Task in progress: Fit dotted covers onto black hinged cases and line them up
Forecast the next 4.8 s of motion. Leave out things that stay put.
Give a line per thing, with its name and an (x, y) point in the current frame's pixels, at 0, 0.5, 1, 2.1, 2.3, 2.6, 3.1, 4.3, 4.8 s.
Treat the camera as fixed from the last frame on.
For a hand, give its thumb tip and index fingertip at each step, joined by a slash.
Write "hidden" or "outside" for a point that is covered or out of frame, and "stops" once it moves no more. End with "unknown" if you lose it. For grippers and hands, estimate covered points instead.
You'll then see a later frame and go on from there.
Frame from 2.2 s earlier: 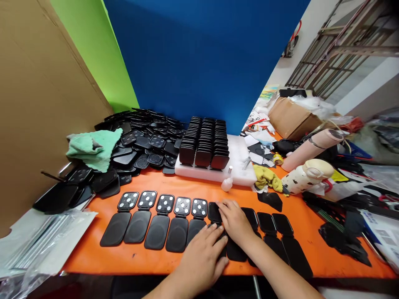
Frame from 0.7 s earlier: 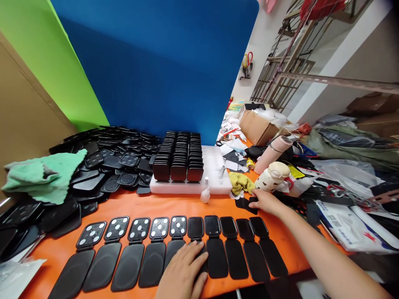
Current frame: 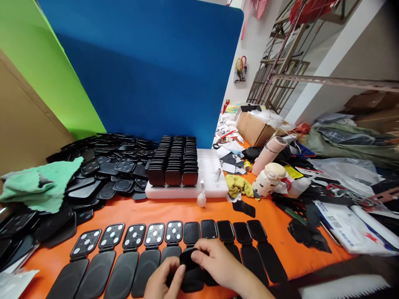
black square cover: (190, 258) (190, 255) (192, 252) (176, 234) (176, 234) (175, 234) (175, 235) (175, 234) (175, 232)
right hand: (193, 254)/(195, 262) (196, 245)/(193, 246) (198, 243)/(198, 248) (177, 226)/(178, 230) (178, 225)/(179, 230) (176, 226)/(177, 232) (177, 226)/(176, 232) (185, 248)/(173, 241) (241, 208)/(241, 202)

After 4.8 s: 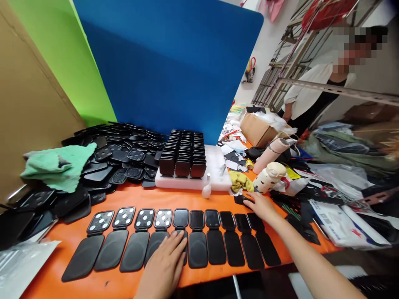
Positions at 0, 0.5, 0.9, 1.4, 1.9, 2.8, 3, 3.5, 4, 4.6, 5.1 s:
black hinged case: (264, 242) (264, 242) (264, 242) (264, 242) (264, 242) (264, 242) (264, 242) (264, 242) (260, 226) stops
stack of black square covers: (242, 200) (241, 199) (241, 198) (241, 199) (242, 198) (244, 197) (238, 197) (224, 193) stops
left hand: (183, 255)/(189, 240) (184, 255)/(189, 239) (184, 254)/(188, 238) (184, 254)/(188, 239) (184, 253)/(188, 239) (224, 268)/(231, 255) (261, 288)/(265, 270) (259, 293)/(262, 269) (285, 284)/(278, 247) (283, 285)/(278, 251) (280, 277)/(278, 251)

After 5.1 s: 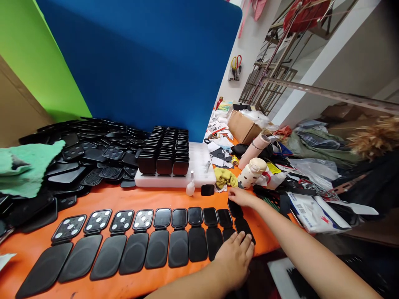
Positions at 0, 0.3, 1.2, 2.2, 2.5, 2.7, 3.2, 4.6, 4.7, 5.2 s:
black hinged case: (241, 222) (241, 222) (244, 227) (247, 232) (243, 232) stops
black square cover: hidden hidden hidden hidden (244, 195) (242, 190) (190, 243) (143, 224) stops
left hand: (257, 268)/(256, 244) (256, 266)/(256, 243) (253, 264)/(258, 247) (252, 267)/(260, 251) (253, 269)/(261, 253) (261, 274)/(260, 245) (188, 247)/(187, 259) (139, 255)/(147, 244) stops
right hand: (227, 197)/(228, 195) (230, 196)/(230, 195) (232, 202)/(235, 202) (236, 204)/(239, 206) (241, 190)/(244, 193) (244, 187)/(248, 193) (193, 241)/(196, 243) (145, 214)/(145, 220) (146, 215)/(145, 220) (151, 223)/(142, 222)

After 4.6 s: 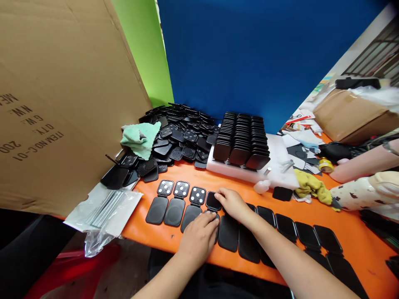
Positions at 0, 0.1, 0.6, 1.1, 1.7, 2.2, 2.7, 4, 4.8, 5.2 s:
black hinged case: (193, 212) (193, 212) (193, 212) (193, 212) (193, 212) (193, 212) (193, 212) (195, 213) (217, 238) (226, 239)
black hinged case: (211, 212) (211, 212) (211, 212) (214, 213) (220, 232) (214, 232) (217, 223) stops
black square cover: (213, 201) (214, 201) (213, 201) (216, 201) (220, 210) (218, 210) (217, 203) stops
left hand: (215, 227)/(221, 221) (215, 227)/(221, 221) (215, 227)/(220, 221) (216, 229)/(222, 223) (217, 209)/(216, 209) (211, 224)/(213, 212) (211, 237)/(218, 219) (197, 208)/(190, 191) (219, 223)/(223, 217) (231, 228)/(231, 222)
right hand: (217, 193)/(216, 198) (217, 194)/(216, 198) (223, 203)/(214, 199) (215, 192)/(221, 195) (219, 203)/(219, 209) (222, 202)/(218, 202) (242, 208)/(236, 206) (282, 196)/(282, 188) (283, 196)/(282, 188) (289, 199)/(287, 198)

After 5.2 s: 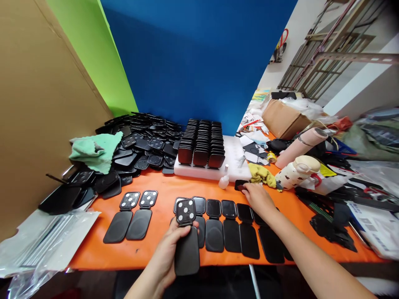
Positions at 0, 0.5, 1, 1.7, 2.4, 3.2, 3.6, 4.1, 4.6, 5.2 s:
black hinged case: (186, 238) (208, 248) (206, 253) (206, 254) (199, 248) (157, 232) (161, 225) (158, 226) stops
black square cover: (241, 186) (208, 219) (207, 219) (207, 222) (200, 218) (164, 207) stops
left hand: (191, 227)/(192, 221) (214, 238)/(211, 217) (214, 240)/(210, 219) (214, 238)/(212, 220) (202, 220)/(203, 214) (164, 207)/(165, 202) (164, 204)/(162, 191) (139, 219)/(135, 210) (146, 215)/(138, 208) (148, 213)/(140, 205)
right hand: (245, 190)/(244, 190) (215, 217)/(221, 226) (212, 216)/(217, 226) (210, 219)/(219, 228) (203, 214)/(213, 225) (207, 209)/(202, 212) (239, 199)/(237, 200) (244, 192)/(241, 183) (242, 190)/(237, 182) (242, 190)/(240, 184)

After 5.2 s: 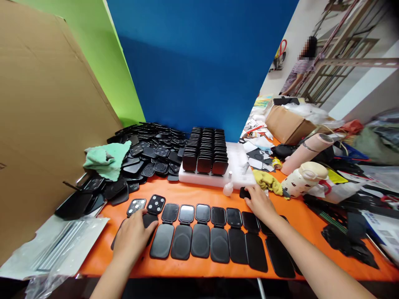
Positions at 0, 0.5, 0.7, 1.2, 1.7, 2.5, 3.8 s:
black hinged case: (150, 218) (149, 215) (160, 221) (188, 237) (210, 257) (217, 253) (219, 246)
black square cover: (245, 193) (247, 192) (246, 193) (246, 192) (215, 226) (220, 220) (219, 220)
left hand: (154, 219)/(147, 212) (148, 211)/(143, 207) (162, 216)/(158, 207) (196, 227)/(197, 220) (219, 244)/(218, 226) (225, 244)/(225, 224) (223, 224)/(226, 216)
right hand: (248, 197)/(245, 191) (250, 195)/(253, 192) (244, 194)/(251, 190) (247, 197)/(248, 200) (221, 215)/(224, 224) (227, 214)/(229, 225) (227, 214)/(227, 218)

